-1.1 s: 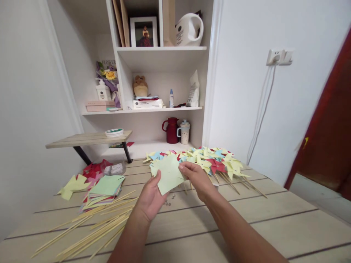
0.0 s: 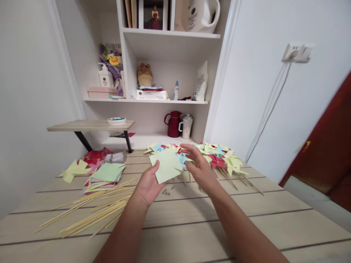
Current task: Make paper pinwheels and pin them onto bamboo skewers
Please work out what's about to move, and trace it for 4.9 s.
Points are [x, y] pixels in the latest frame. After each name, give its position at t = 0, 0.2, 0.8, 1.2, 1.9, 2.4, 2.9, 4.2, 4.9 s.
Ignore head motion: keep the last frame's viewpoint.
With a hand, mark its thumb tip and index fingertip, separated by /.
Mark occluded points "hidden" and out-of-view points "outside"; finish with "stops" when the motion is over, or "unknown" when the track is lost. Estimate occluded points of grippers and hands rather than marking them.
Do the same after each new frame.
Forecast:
light green pinwheel paper: [167, 164] [168, 166] [179, 154] [168, 159] [166, 159] [166, 156] [170, 157] [172, 164] [177, 164]
left hand: [161, 160]/[167, 156] [164, 161]/[169, 159] [166, 160]/[170, 154] [164, 159]/[165, 152] [160, 159]/[162, 151] [162, 158]/[166, 151] [165, 159]/[171, 155] [175, 167]/[172, 160] unknown
right hand: [185, 162]/[180, 147] [179, 162]/[184, 146] [185, 153]/[186, 154] [175, 162]/[176, 163] [175, 168]/[169, 160] [171, 170]/[170, 170] [174, 163]/[176, 166] [179, 163]/[177, 151] [178, 166]/[180, 167]

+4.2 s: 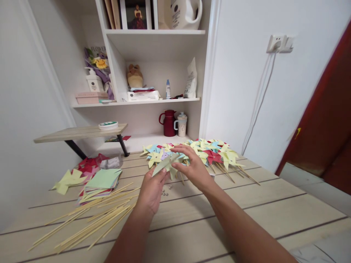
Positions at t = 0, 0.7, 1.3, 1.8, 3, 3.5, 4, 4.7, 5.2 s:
light green pinwheel paper: [167, 164] [171, 165] [173, 160] [168, 168] [161, 165] [161, 164] [161, 166] [164, 164] [166, 163]
right hand: [173, 163]/[170, 151] [172, 166]/[174, 167] [172, 163]/[171, 158] [175, 157]/[174, 157] [170, 175]/[164, 169] [166, 173]/[166, 173] [169, 171]/[166, 168] [168, 170]/[170, 173] [169, 169]/[172, 172]

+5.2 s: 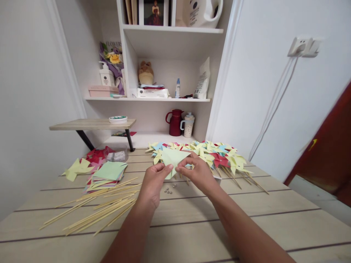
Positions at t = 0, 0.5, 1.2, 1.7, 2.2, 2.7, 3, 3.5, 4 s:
light green pinwheel paper: [174, 161] [175, 159] [177, 162] [181, 166] [180, 163] [176, 165] [172, 167] [169, 165] [169, 165]
left hand: [175, 165]/[174, 168] [176, 165]/[171, 173] [172, 166]/[172, 173] [173, 169]/[177, 170] [173, 160]/[170, 154] [175, 163]/[172, 163] [171, 164]/[170, 164] [167, 163]/[167, 162] [170, 163]/[170, 161]
right hand: [176, 166]/[179, 170] [177, 167]/[180, 171] [178, 165]/[179, 151] [177, 168]/[179, 169] [180, 160]/[176, 158] [175, 164]/[174, 162] [182, 161]/[187, 146] [175, 172]/[172, 165] [172, 174]/[172, 175]

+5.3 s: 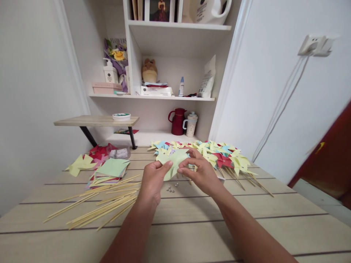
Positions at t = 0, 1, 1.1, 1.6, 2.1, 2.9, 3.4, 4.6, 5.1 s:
light green pinwheel paper: [174, 163] [177, 163] [177, 163] [178, 164] [178, 166] [183, 164] [181, 169] [181, 171] [181, 161]
left hand: [175, 161]/[175, 162] [179, 164]/[179, 163] [179, 165]/[179, 161] [176, 164]/[177, 166] [177, 167]/[178, 168] [180, 165]/[176, 165] [176, 165]/[172, 170] [179, 167]/[176, 169] [177, 156]/[174, 152]
right hand: [178, 169]/[180, 172] [182, 170]/[183, 172] [182, 169]/[183, 173] [182, 163]/[181, 150] [179, 170]/[177, 159] [182, 164]/[182, 171] [182, 160]/[181, 152] [179, 168]/[180, 169] [183, 158]/[180, 156]

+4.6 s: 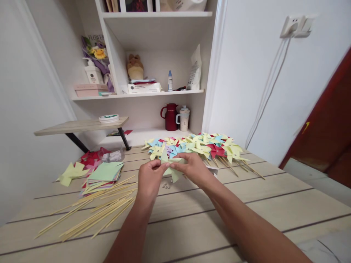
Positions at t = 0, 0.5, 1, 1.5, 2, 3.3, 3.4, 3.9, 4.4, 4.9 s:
light green pinwheel paper: [173, 167] [172, 158] [166, 160] [160, 161] [159, 162] [164, 162] stops
left hand: [171, 163]/[168, 166] [166, 154]/[165, 150] [168, 159]/[164, 158] [161, 159]/[159, 161] [158, 159]/[157, 159] [169, 162]/[165, 162] [169, 162]/[166, 163] [163, 160]/[163, 159] stops
right hand: [170, 165]/[172, 166] [173, 155]/[170, 153] [169, 158]/[169, 158] [174, 163]/[170, 148] [171, 167]/[164, 159] [170, 165]/[170, 165] [170, 165]/[171, 164] [176, 156]/[173, 154] [172, 164]/[172, 163] [176, 161]/[170, 157]

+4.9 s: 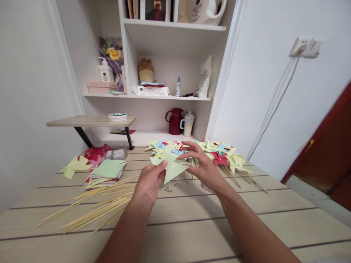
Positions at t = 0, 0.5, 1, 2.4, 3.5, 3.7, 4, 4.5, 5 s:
left hand: [170, 161]/[169, 160] [172, 161]/[170, 161] [173, 162]/[170, 164] [177, 164]/[174, 159] [177, 164]/[174, 161] [179, 165]/[175, 160] [178, 165]/[174, 162] [174, 168]/[172, 164] [175, 168]/[175, 168]
right hand: [182, 165]/[177, 160] [177, 170]/[176, 170] [175, 171]/[175, 171] [180, 165]/[182, 168] [177, 166]/[175, 165] [178, 165]/[176, 166] [181, 166]/[179, 166] [183, 166]/[180, 167] [181, 168]/[177, 167]

